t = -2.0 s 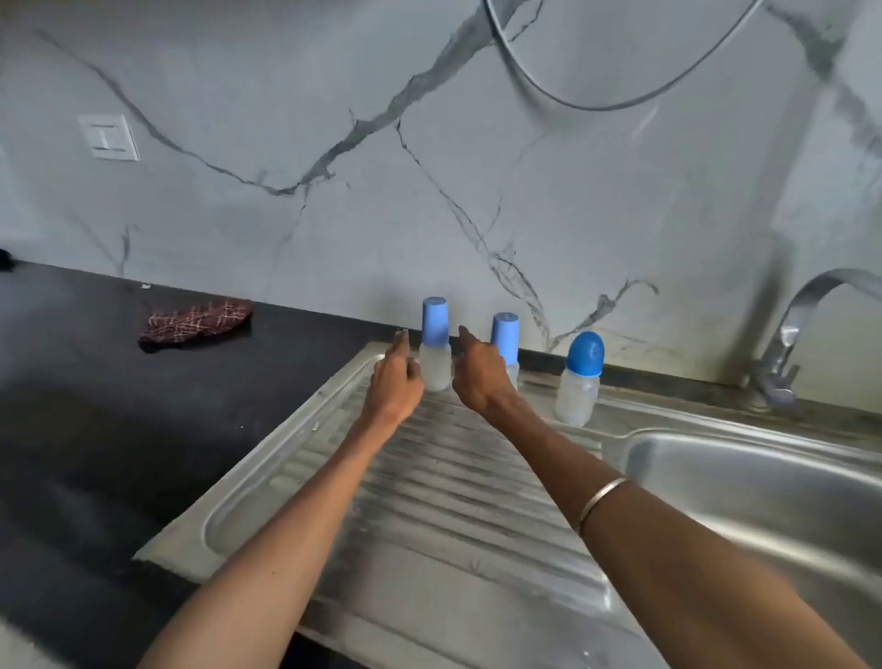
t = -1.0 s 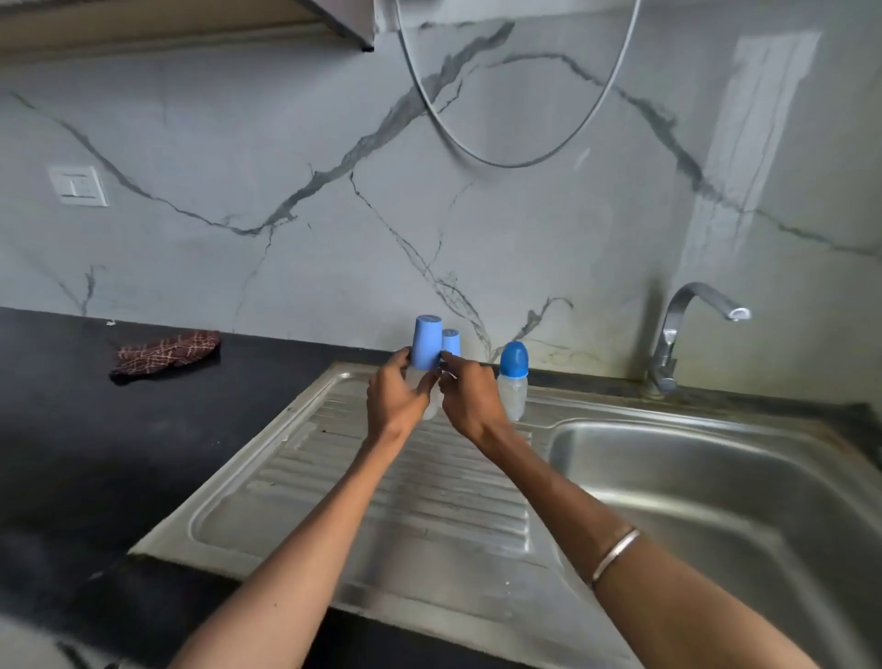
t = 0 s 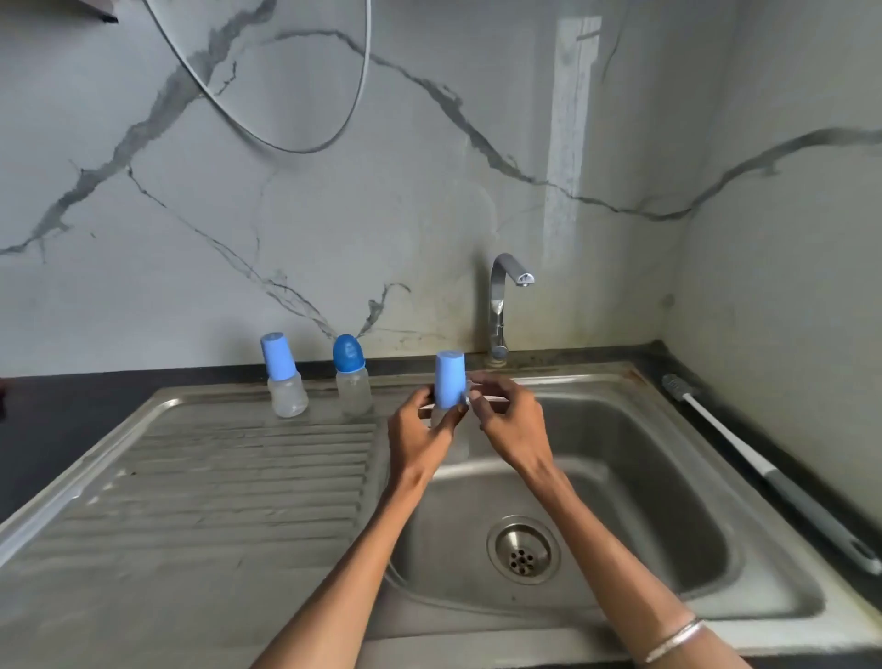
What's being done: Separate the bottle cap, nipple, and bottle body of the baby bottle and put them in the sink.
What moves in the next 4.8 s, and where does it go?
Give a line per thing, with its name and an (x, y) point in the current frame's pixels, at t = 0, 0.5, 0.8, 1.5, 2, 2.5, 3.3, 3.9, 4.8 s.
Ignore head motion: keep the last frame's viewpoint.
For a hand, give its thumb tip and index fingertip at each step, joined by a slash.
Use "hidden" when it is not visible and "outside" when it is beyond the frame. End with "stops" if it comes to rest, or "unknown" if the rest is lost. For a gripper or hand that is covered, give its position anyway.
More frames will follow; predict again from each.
light blue bottle cap: (451, 378) (474, 399) (478, 397) (474, 401) (485, 399) (515, 379) (574, 469) (581, 483) (585, 476)
clear baby bottle body: (451, 433) (462, 454) (466, 450) (463, 457) (468, 455) (467, 457) (469, 460) (470, 461) (464, 432)
left hand: (465, 403)/(451, 392) (481, 427)/(468, 404) (487, 423)/(474, 408) (487, 426)/(477, 422) (488, 428)/(482, 417) (488, 430)/(479, 412) (488, 442)/(476, 415) (491, 444)/(477, 419) (498, 442)/(469, 404)
right hand: (475, 392)/(470, 378) (466, 400)/(486, 393) (466, 389)/(490, 390) (470, 401)/(474, 386) (470, 405)/(477, 381) (505, 381)/(507, 366) (577, 482)/(584, 462) (587, 491)/(586, 451) (468, 411)/(481, 407)

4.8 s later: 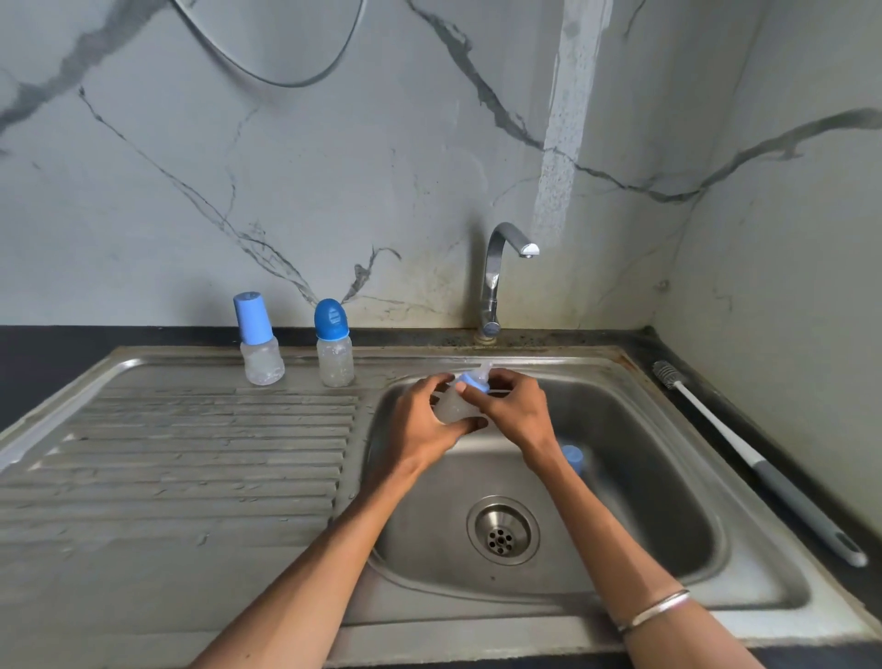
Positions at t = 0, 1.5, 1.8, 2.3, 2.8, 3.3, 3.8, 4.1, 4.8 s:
clear baby bottle body: (453, 408) (457, 406) (461, 408) (463, 411) (461, 407) (465, 410) (442, 416) (438, 435) (427, 468)
blue bottle screw ring: (473, 382) (469, 368) (469, 369) (471, 371) (471, 366) (490, 359) (491, 390) (495, 399) (490, 416)
clear bottle nipple: (481, 372) (474, 350) (475, 352) (477, 352) (482, 351) (506, 348) (500, 378) (503, 388) (494, 403)
left hand: (489, 420)/(460, 379) (476, 407)/(468, 391) (476, 409)/(469, 390) (479, 410)/(471, 390) (475, 411)/(466, 393) (482, 421)/(461, 388) (451, 428)/(436, 400) (449, 448)/(429, 415) (428, 474)/(423, 440)
right hand: (459, 386)/(472, 383) (464, 374)/(482, 347) (481, 377)/(488, 348) (479, 376)/(489, 343) (479, 375)/(479, 345) (481, 365)/(485, 343) (482, 396)/(487, 376) (486, 408)/(492, 391) (481, 426)/(489, 406)

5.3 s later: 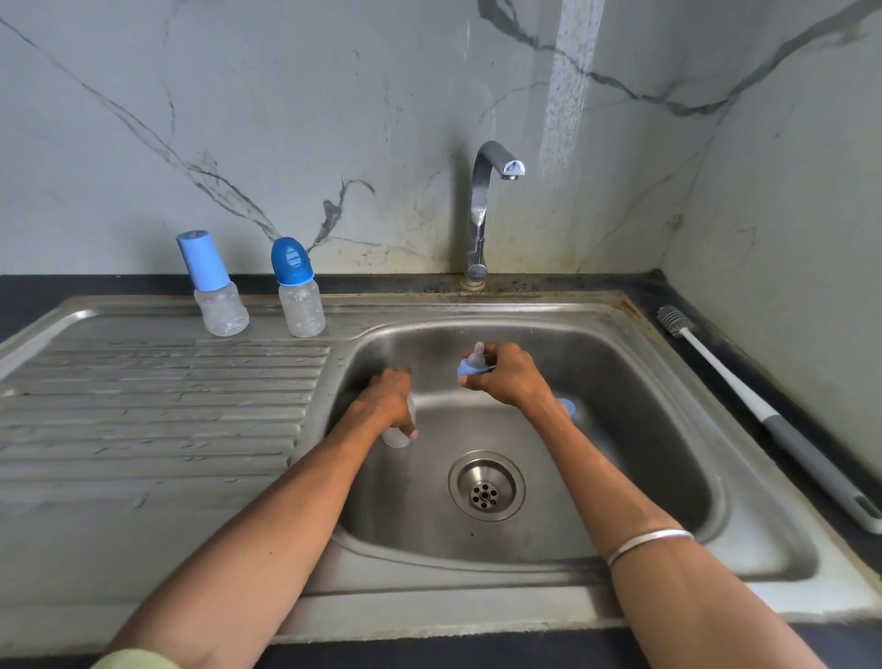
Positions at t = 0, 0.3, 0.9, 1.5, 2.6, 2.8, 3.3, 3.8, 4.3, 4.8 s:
blue bottle screw ring: (473, 368) (468, 354) (435, 342) (441, 350) (439, 343) (437, 343) (439, 340) (450, 337) (460, 334) (497, 355)
clear bottle nipple: (477, 355) (478, 341) (455, 340) (455, 348) (452, 345) (449, 345) (442, 346) (434, 347) (441, 360) (456, 381)
left hand: (414, 438)/(404, 386) (466, 397)/(448, 343) (448, 349)/(436, 313) (441, 363)/(442, 334) (437, 347)/(442, 336) (439, 347)/(442, 334) (438, 347)/(439, 342) (435, 343)/(443, 339) (455, 378)/(453, 354) (469, 392)/(462, 373)
right hand: (461, 378)/(471, 355) (454, 361)/(467, 344) (447, 343)/(447, 333) (454, 350)/(457, 346) (457, 349)/(460, 338) (452, 345)/(456, 339) (451, 349)/(456, 326) (446, 351)/(445, 315) (456, 349)/(453, 314) (492, 370)/(497, 340)

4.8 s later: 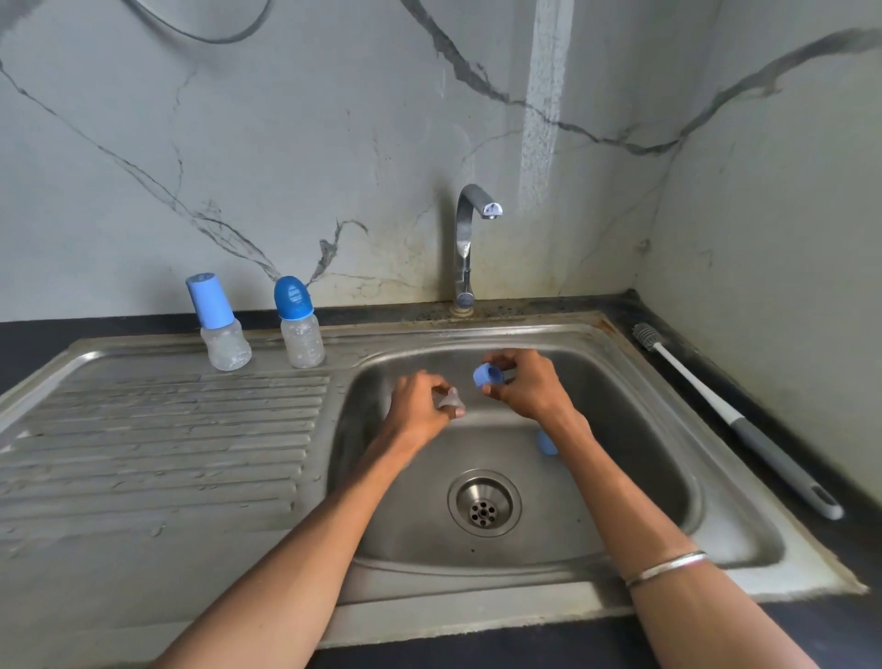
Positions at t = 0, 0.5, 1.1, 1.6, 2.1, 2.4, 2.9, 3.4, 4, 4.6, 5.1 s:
blue bottle screw ring: (488, 375) (500, 429) (495, 448) stops
clear bottle nipple: (451, 401) (464, 427) hidden hidden (453, 455) stops
light blue bottle cap: (209, 299) (209, 299) (209, 299) (209, 299) (209, 299) (209, 299) (209, 299) (194, 300) (282, 310) (436, 332) (449, 344)
clear baby bottle body: (226, 346) (226, 346) (226, 346) (226, 346) (226, 346) (226, 346) (226, 346) (210, 351) (289, 372) (429, 394) (442, 408)
left hand: (463, 412)/(456, 395) (459, 427)/(464, 416) (449, 450)/(458, 441) (449, 450)/(460, 433) (433, 378)/(450, 371) (281, 361)/(287, 343) (177, 351)/(180, 329) (181, 341)/(181, 308) (305, 346)/(292, 325) (445, 358)/(441, 355) (460, 376)/(452, 362)
right hand: (484, 390)/(487, 362) (505, 440)/(494, 417) (501, 455)/(493, 437) (506, 456)/(503, 430) (469, 399)/(466, 385) (374, 359)/(361, 352) (221, 349)/(237, 314) (190, 341)/(219, 313) (304, 365)/(295, 331) (427, 343)/(440, 332) (435, 349)/(446, 344)

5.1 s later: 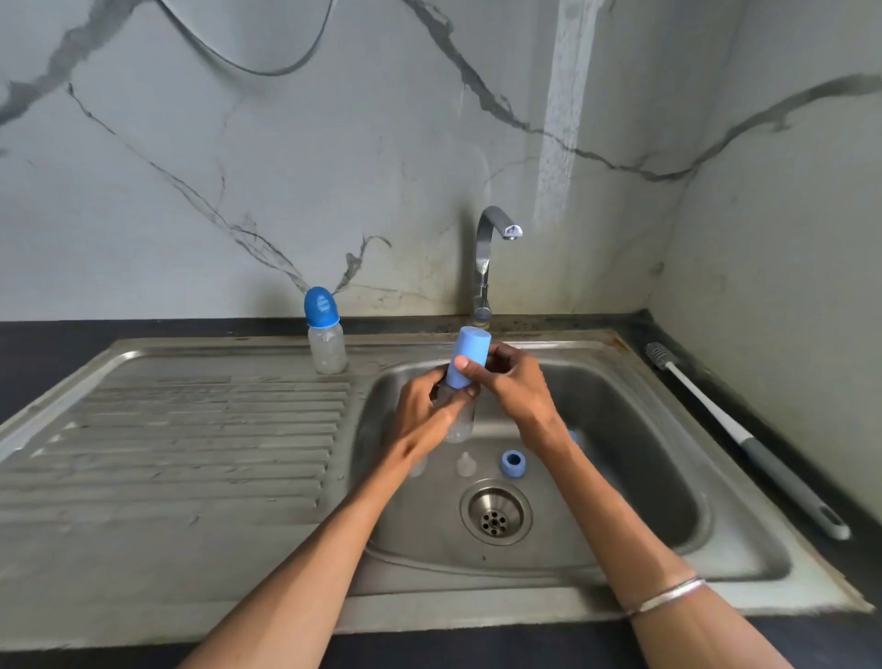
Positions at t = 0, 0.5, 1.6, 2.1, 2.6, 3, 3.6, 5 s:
light blue bottle cap: (469, 356) (470, 356) (473, 354) (480, 360) (514, 338) (547, 381) (573, 474) (579, 503)
left hand: (477, 387)/(470, 373) (478, 382)/(474, 372) (483, 384)/(479, 365) (486, 389)/(483, 376) (480, 393)/(478, 381) (481, 396)/(476, 383) (476, 401)/(467, 389) (492, 414)/(473, 390)
right hand: (455, 360)/(464, 356) (461, 361)/(481, 347) (466, 366)/(470, 348) (458, 360)/(470, 344) (506, 342)/(517, 313) (536, 381)/(556, 358) (582, 491)/(573, 465) (481, 390)/(491, 389)

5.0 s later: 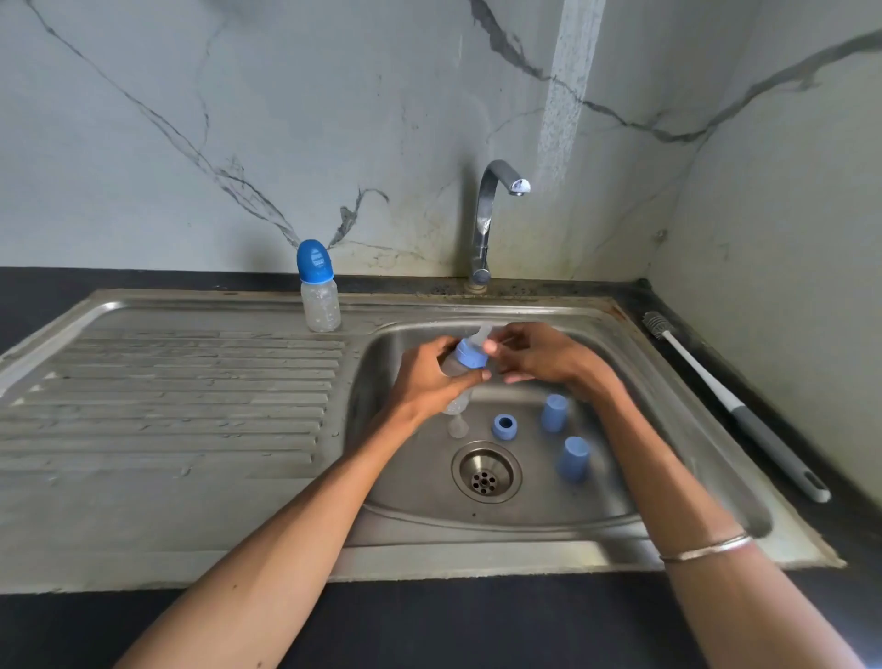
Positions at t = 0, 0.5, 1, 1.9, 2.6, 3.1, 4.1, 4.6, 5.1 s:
clear baby bottle body: (456, 388) (459, 375) (466, 379) (466, 382) (466, 379) (455, 390) (409, 457) stops
blue bottle screw ring: (471, 353) (471, 340) (474, 340) (478, 345) (478, 337) (492, 338) (485, 362) (486, 360) (466, 352)
clear bottle nipple: (481, 337) (480, 325) (482, 321) (487, 330) (487, 321) (502, 324) (491, 346) (498, 347) (487, 350)
left hand: (490, 375)/(471, 351) (491, 374)/(462, 337) (477, 369)/(474, 345) (492, 375)/(478, 353) (488, 374)/(475, 353) (474, 397)/(458, 366) (418, 472)/(402, 422) (431, 460)/(413, 410) (472, 375)/(468, 333)
right hand: (480, 351)/(489, 351) (456, 348)/(469, 335) (474, 346)/(468, 326) (462, 348)/(470, 334) (476, 348)/(471, 323) (486, 349)/(487, 326) (479, 373)/(484, 354) (483, 371)/(486, 348) (474, 351)/(475, 351)

